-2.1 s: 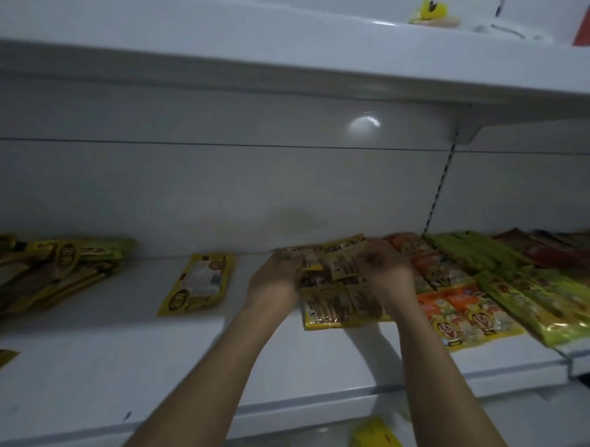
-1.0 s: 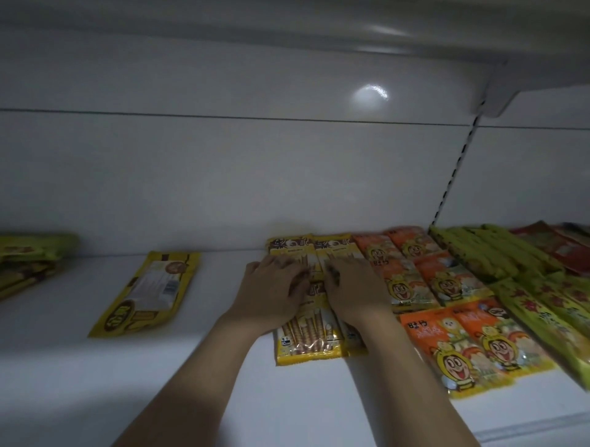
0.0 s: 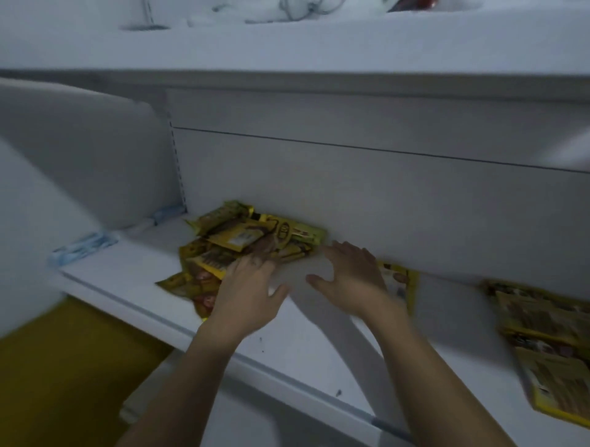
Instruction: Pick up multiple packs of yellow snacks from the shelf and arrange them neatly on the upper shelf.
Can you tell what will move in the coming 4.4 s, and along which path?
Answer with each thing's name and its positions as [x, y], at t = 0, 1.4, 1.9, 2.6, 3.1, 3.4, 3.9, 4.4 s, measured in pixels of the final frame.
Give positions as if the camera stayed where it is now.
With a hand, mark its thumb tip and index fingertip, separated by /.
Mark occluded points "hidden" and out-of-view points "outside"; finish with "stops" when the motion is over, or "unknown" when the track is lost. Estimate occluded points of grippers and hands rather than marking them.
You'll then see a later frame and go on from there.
yellow biscuit-stick packet: hidden [218, 261] [248, 240] [553, 344] outside outside outside [589, 387]
yellow biscuit-stick packet: hidden [261, 249] [307, 233] outside outside outside outside outside
left hand: [289, 282]/[276, 266] [222, 254]/[228, 248] [250, 243]/[254, 248] [542, 365]/[537, 358] outside outside/[588, 400] outside [401, 310]/[390, 286]
right hand: [306, 271]/[319, 240] [273, 255]/[273, 251] [337, 246]/[336, 238] outside outside outside outside [419, 303]/[430, 260]

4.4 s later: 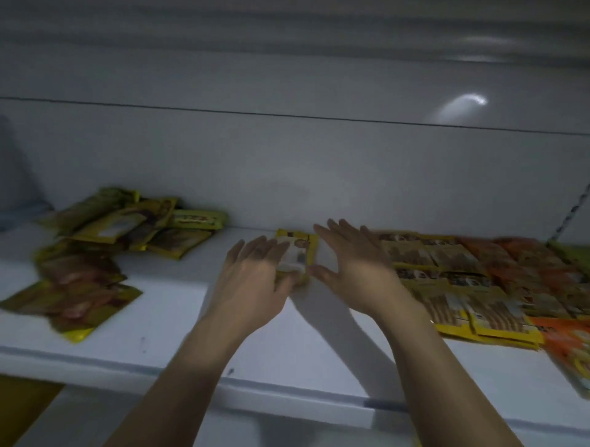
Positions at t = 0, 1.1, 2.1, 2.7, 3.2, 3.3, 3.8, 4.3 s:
yellow biscuit-stick packet: hidden [98, 214] [111, 200] [77, 223] [174, 193] [184, 195] [198, 218] [204, 213]
gold meat snack pouch: [122, 224] [88, 233] [47, 249] [47, 249] [79, 237] [96, 234] [121, 243] [154, 280]
left hand: [292, 274]/[282, 253] [76, 253]/[85, 231] [96, 223]/[76, 205] [59, 212]/[32, 168] [120, 246]/[135, 231] [141, 259]/[151, 244] [146, 249]/[140, 247] [174, 255]/[182, 255]
right hand: [306, 264]/[314, 220] [108, 216]/[105, 206] [137, 200]/[146, 202] [93, 217]/[107, 188] [169, 183]/[188, 173] [181, 186]/[199, 175] [199, 210]/[216, 195] [207, 205]/[222, 195]

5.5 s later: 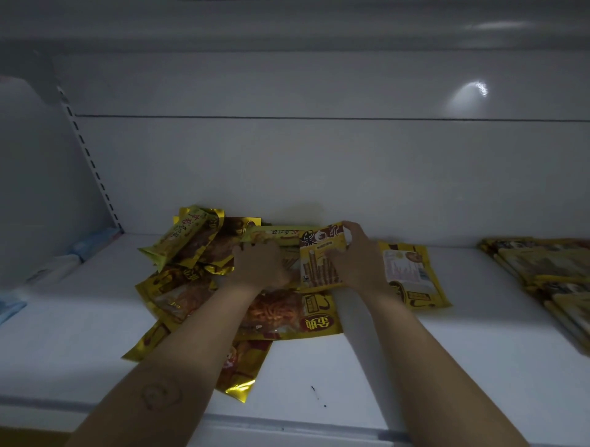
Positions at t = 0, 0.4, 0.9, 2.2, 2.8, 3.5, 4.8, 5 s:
yellow biscuit-stick packet: [323, 257] [328, 254] [339, 231] outside outside [583, 254] stops
yellow biscuit-stick packet: [290, 262] [289, 257] [282, 249] outside [540, 258] [525, 250] [519, 251] [519, 251]
long yellow-green snack bar: [275, 236] [287, 225] [289, 240] stops
left hand: [296, 270]/[272, 264] [287, 255]/[280, 243] [280, 230]/[278, 222] outside [559, 269]/[547, 244] [561, 264]/[548, 256] [532, 326]/[498, 289] [485, 344]/[449, 306]
right hand: [329, 246]/[341, 219] [335, 244]/[350, 216] [345, 220]/[349, 207] outside outside outside [568, 316]/[547, 270] [509, 330]/[486, 285]

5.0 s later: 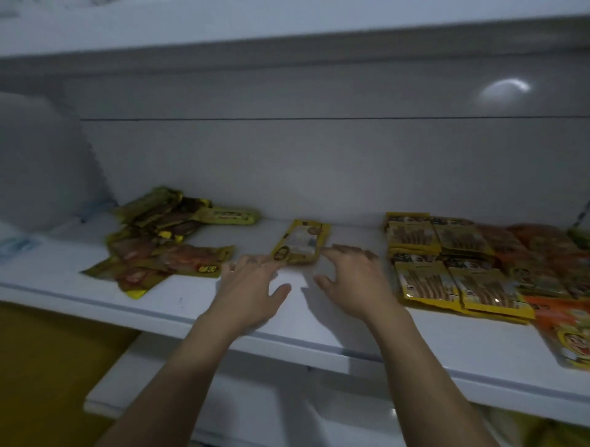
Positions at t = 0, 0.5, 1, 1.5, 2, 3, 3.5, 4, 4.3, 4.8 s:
gold meat snack pouch: [192, 260] [192, 260] [183, 255] [210, 260] [218, 250] [234, 257] [235, 242] [256, 234] [328, 246] [510, 322]
gold meat snack pouch: [135, 246] [135, 246] [127, 244] [140, 247] [164, 255] [218, 228] [215, 222] [223, 220] [279, 232] [417, 269]
left hand: [292, 278]/[287, 255] [185, 266]/[184, 247] [136, 261]/[144, 251] [147, 265]/[148, 243] [134, 246]/[159, 239] [204, 239]/[219, 253] [212, 256]/[209, 241] [221, 239]/[216, 228] [277, 234]/[262, 193] [418, 295]/[418, 267]
right hand: [313, 270]/[316, 242] [211, 256]/[216, 229] [162, 261]/[172, 252] [168, 258]/[211, 241] [199, 236]/[212, 237] [241, 241]/[238, 235] [214, 242]/[253, 232] [237, 243]/[268, 206] [308, 253]/[334, 224] [495, 323]/[549, 294]

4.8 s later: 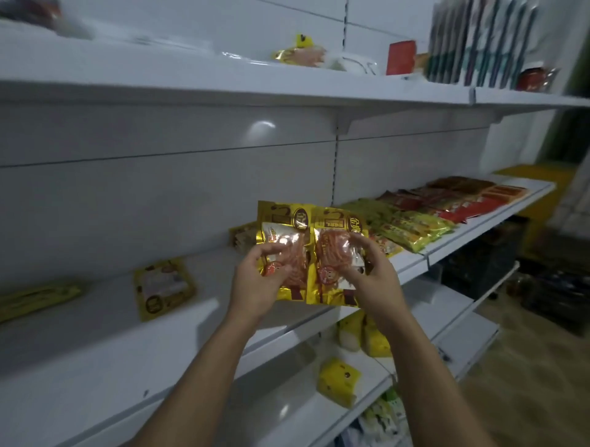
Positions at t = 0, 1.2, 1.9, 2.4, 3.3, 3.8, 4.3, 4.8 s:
gold meat snack pouch: [338, 256] [441, 256] [279, 242] [217, 256] [217, 260] [215, 258] stops
gold meat snack pouch: [283, 251] [389, 250] [202, 250] [152, 276] [175, 272] stops
gold meat pouch with white back label: [163, 287] [163, 287] [163, 287] [163, 287] [163, 287] [163, 287] [117, 292] [112, 295]
left hand: [291, 266]/[285, 247] [408, 271]/[401, 245] [215, 262]/[202, 245] [174, 276]/[165, 272] [195, 277]/[188, 269] [169, 273]/[163, 261] [151, 308]/[131, 289] [87, 291]/[87, 296]
right hand: [336, 256]/[348, 230] [454, 270]/[458, 246] [281, 246]/[281, 232] [227, 258]/[215, 245] [208, 267]/[208, 257] [196, 268]/[197, 260] [154, 285]/[129, 268] [127, 285]/[119, 281]

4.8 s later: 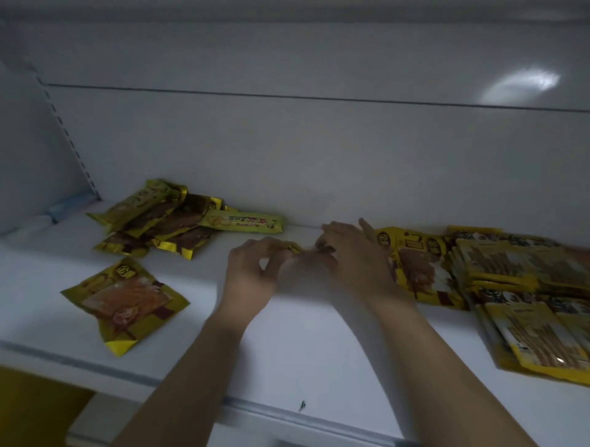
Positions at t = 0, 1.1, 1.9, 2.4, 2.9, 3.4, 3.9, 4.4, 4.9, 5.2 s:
gold meat pouch with white back label: [304, 253] [408, 288] [436, 316] [458, 325] stops
gold meat snack pouch: [125, 302] [125, 302] [125, 302] [125, 302] [125, 302] [107, 304] [185, 310] [333, 318] [378, 322] [379, 316]
left hand: [288, 249]/[286, 250] [404, 309]/[402, 279] [409, 328]/[432, 315] [363, 309]/[360, 279] [160, 282]/[161, 253] [114, 292]/[129, 274] [183, 296]/[197, 275] [326, 330]/[334, 297] [368, 323]/[377, 305] [370, 327]/[377, 309]
right hand: [320, 252]/[314, 243] [417, 313]/[418, 275] [429, 366]/[430, 352] [371, 318]/[390, 271] [173, 291]/[193, 261] [115, 303]/[138, 278] [208, 311]/[220, 287] [356, 317]/[363, 299] [388, 348]/[381, 327] [385, 349]/[379, 341]

